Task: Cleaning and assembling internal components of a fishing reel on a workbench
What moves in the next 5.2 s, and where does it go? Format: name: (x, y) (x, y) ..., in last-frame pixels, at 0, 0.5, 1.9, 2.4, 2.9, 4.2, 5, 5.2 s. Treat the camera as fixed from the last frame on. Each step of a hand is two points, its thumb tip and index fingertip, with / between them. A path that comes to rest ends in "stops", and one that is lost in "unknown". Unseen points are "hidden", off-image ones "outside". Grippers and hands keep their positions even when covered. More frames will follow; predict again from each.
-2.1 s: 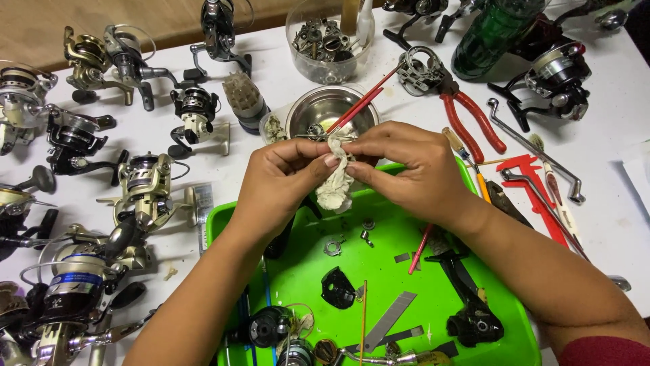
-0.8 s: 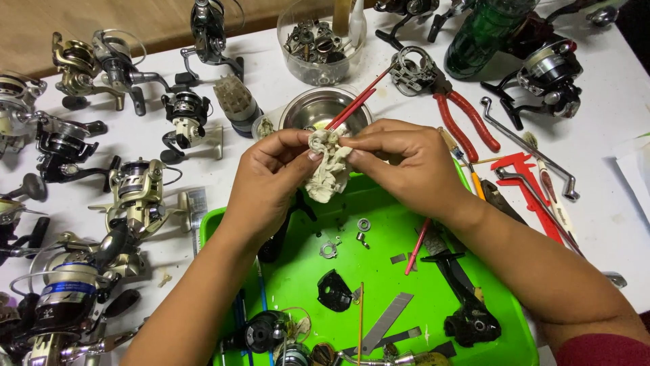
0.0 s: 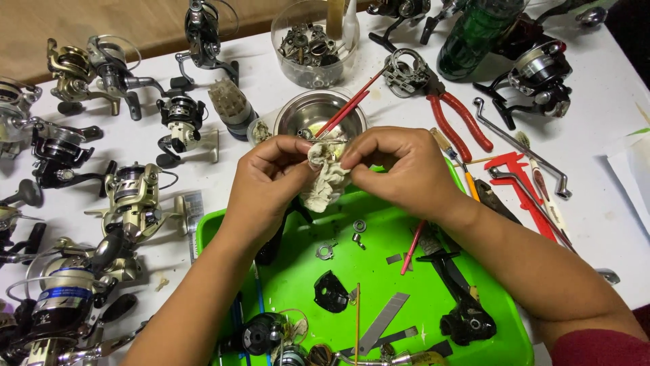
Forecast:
left hand: (317, 166)/(311, 151) (306, 158)/(299, 145) (310, 159)/(302, 146) (325, 169)/(317, 149) (325, 168)/(323, 154) (328, 175)/(326, 152) (314, 166)/(303, 148) (320, 171)/(318, 149)
right hand: (351, 169)/(344, 167) (337, 160)/(339, 155) (346, 159)/(337, 156) (352, 158)/(342, 144) (336, 169)/(332, 151) (343, 170)/(336, 150) (344, 168)/(331, 146) (342, 167)/(331, 148)

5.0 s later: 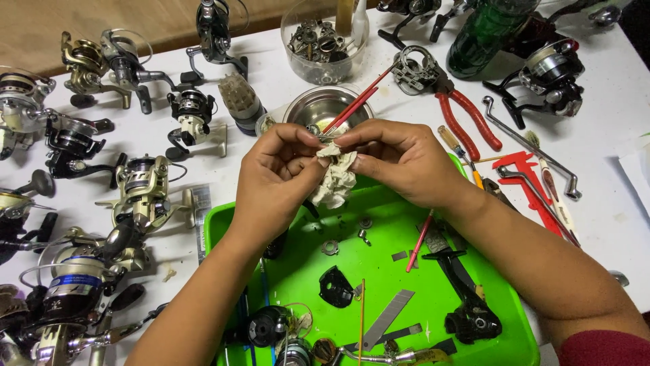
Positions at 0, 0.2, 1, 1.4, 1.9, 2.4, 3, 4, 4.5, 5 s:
crumpled white tissue: (335, 176) (335, 175) (340, 176) (335, 167) (328, 168) (333, 172) (329, 166) (180, 232) (219, 189) (211, 178)
small metal ring part: hidden hidden hidden hidden (333, 150) (343, 153) (356, 135) (425, 63) (405, 82) (365, 137)
left hand: (322, 161)/(311, 143) (328, 166)/(327, 144) (340, 169)/(336, 142) (334, 160)/(328, 135) (321, 146)/(320, 139) (329, 150)/(327, 140) (310, 143)/(311, 133) (141, 189)/(167, 215) (201, 180)/(218, 181) (234, 188)/(237, 153)
right hand: (352, 163)/(340, 141) (350, 162)/(339, 142) (354, 160)/(346, 146) (349, 159)/(344, 138) (348, 160)/(346, 165) (348, 156)/(344, 139) (363, 137)/(360, 120) (437, 61)/(436, 42) (416, 85)/(413, 65) (371, 136)/(366, 124)

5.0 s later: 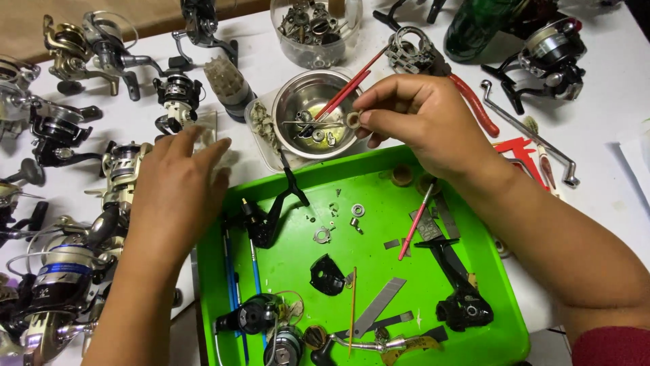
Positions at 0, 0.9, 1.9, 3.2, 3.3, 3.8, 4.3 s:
small metal ring part: (353, 120) (323, 182) (320, 186) (371, 156) (370, 155) (361, 159) (362, 168)
pink-handled paintbrush: (417, 221) (417, 221) (417, 221) (412, 237) (414, 236) (476, 148) (459, 159)
left hand: (223, 174)/(225, 139) (325, 211)/(321, 171) (313, 193)/(325, 175) (364, 161)/(373, 149) (365, 160)/(372, 148) (358, 165)/(365, 144) (359, 174)/(367, 152)
right hand: (360, 119)/(354, 107) (333, 184)/(320, 173) (328, 193)/(319, 177) (433, 208)/(432, 215) (432, 207)/(434, 215) (453, 169)/(448, 163) (451, 177)/(437, 173)

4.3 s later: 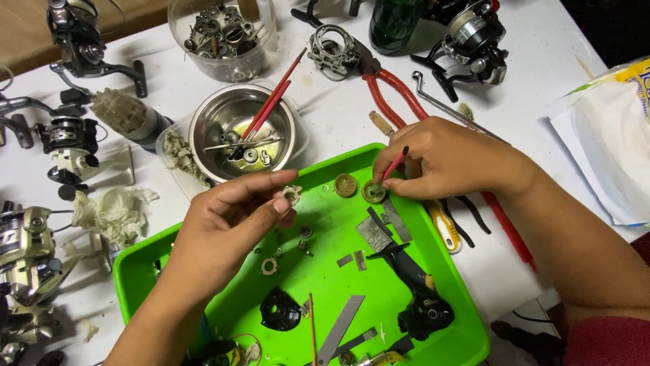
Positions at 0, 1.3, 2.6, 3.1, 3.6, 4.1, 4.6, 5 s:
small metal ring part: (290, 195) (299, 199) (290, 198) (293, 201) (295, 204) stops
pink-handled paintbrush: (392, 168) (395, 156) (372, 158) (390, 188) (372, 225) (371, 244) (367, 253) (362, 254)
left hand: (286, 204)/(294, 176) (295, 213)/(300, 188) (289, 215)/(283, 193) (293, 220)/(284, 195) (296, 224)/(287, 199) (295, 222)/(288, 199) (296, 224)/(285, 200) (297, 229)/(285, 203)
right hand: (389, 185)/(376, 182) (389, 172)/(378, 169) (356, 173)/(353, 162) (351, 198)/(354, 190) (325, 224)/(325, 214) (324, 234)/(324, 225) (325, 233)/(322, 232) (321, 237)/(321, 237)

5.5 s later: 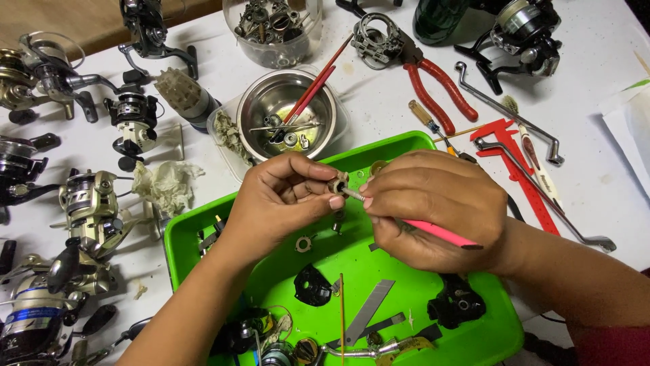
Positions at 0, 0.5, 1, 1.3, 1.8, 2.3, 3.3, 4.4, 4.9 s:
pink-handled paintbrush: (411, 223) (420, 216) (442, 197) (436, 197) (425, 202) (414, 211) (413, 215) (421, 204) (411, 210)
left hand: (337, 205)/(329, 181) (337, 204)/(329, 181) (333, 196)/(332, 166) (332, 196)/(327, 170) (333, 196)/(325, 157) (334, 199)/(330, 171) (334, 199)/(330, 169) (332, 199)/(329, 167) (332, 195)/(325, 153)
right hand: (370, 205)/(370, 206) (376, 204)/(375, 201) (389, 190)/(393, 185) (385, 190)/(389, 184) (380, 193)/(382, 190) (370, 197)/(372, 194) (370, 202)/(367, 199) (374, 197)/(374, 190) (364, 198)/(363, 195)

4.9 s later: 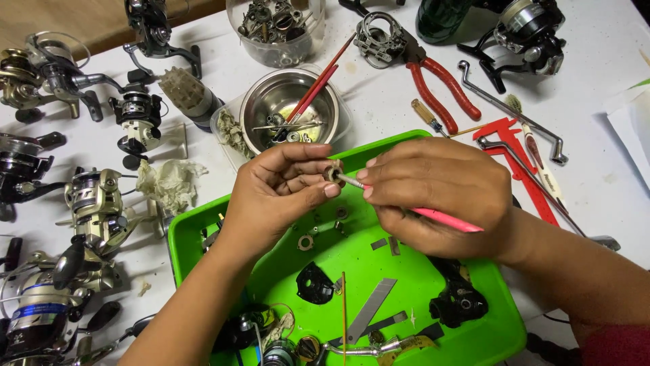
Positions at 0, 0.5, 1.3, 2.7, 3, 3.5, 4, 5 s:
small metal ring part: (334, 174) (334, 176) (309, 161) (256, 161) (256, 214) (271, 233) (273, 240) (277, 244)
pink-handled paintbrush: (412, 207) (415, 194) (437, 164) (422, 253) stops
left hand: (334, 193)/(327, 152) (337, 196)/(327, 151) (313, 179)/(297, 131) (257, 182)/(242, 126) (253, 232)/(245, 182) (267, 250)/(261, 204) (270, 250)/(268, 198) (203, 247)/(195, 224)
right hand: (366, 195)/(365, 193) (371, 195)/(367, 186) (420, 165)/(405, 153) (390, 211)/(372, 199) (306, 214)/(284, 185) (285, 234)/(263, 215) (278, 263)/(248, 244) (279, 255)/(270, 238)

